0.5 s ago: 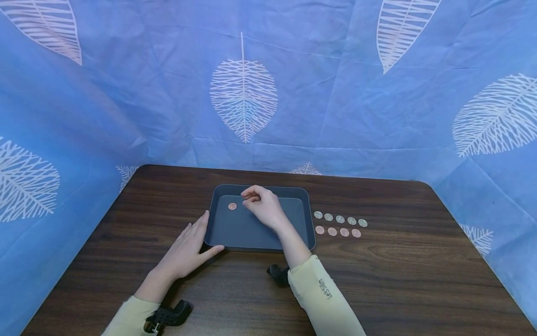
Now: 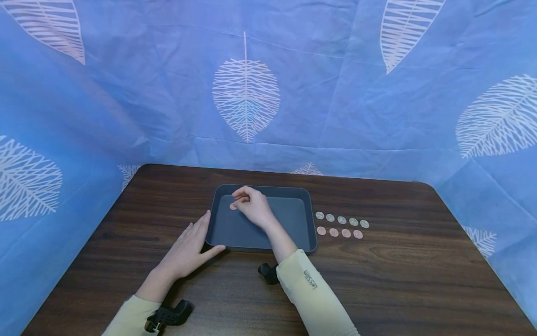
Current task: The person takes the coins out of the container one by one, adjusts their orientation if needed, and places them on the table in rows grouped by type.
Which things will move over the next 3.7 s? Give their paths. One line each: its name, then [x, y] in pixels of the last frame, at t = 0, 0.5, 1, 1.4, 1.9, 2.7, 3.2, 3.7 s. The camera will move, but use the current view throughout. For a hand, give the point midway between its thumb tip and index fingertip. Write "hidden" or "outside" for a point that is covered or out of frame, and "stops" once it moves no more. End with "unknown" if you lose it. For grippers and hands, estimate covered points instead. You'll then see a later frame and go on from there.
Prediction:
right hand: [240, 200] [238, 201] [238, 203] [239, 206] [238, 209] stops

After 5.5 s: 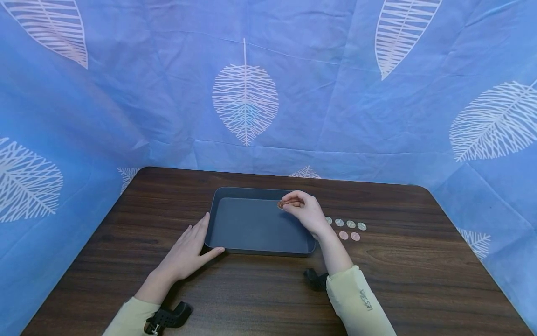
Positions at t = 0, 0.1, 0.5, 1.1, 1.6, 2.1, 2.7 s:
copper coin: [280, 204] [285, 204] [308, 208] [345, 215] [360, 223] [366, 231] [368, 237]
right hand: [289, 203] [293, 203] [317, 205] [354, 212] [370, 218] [374, 227] [377, 235]

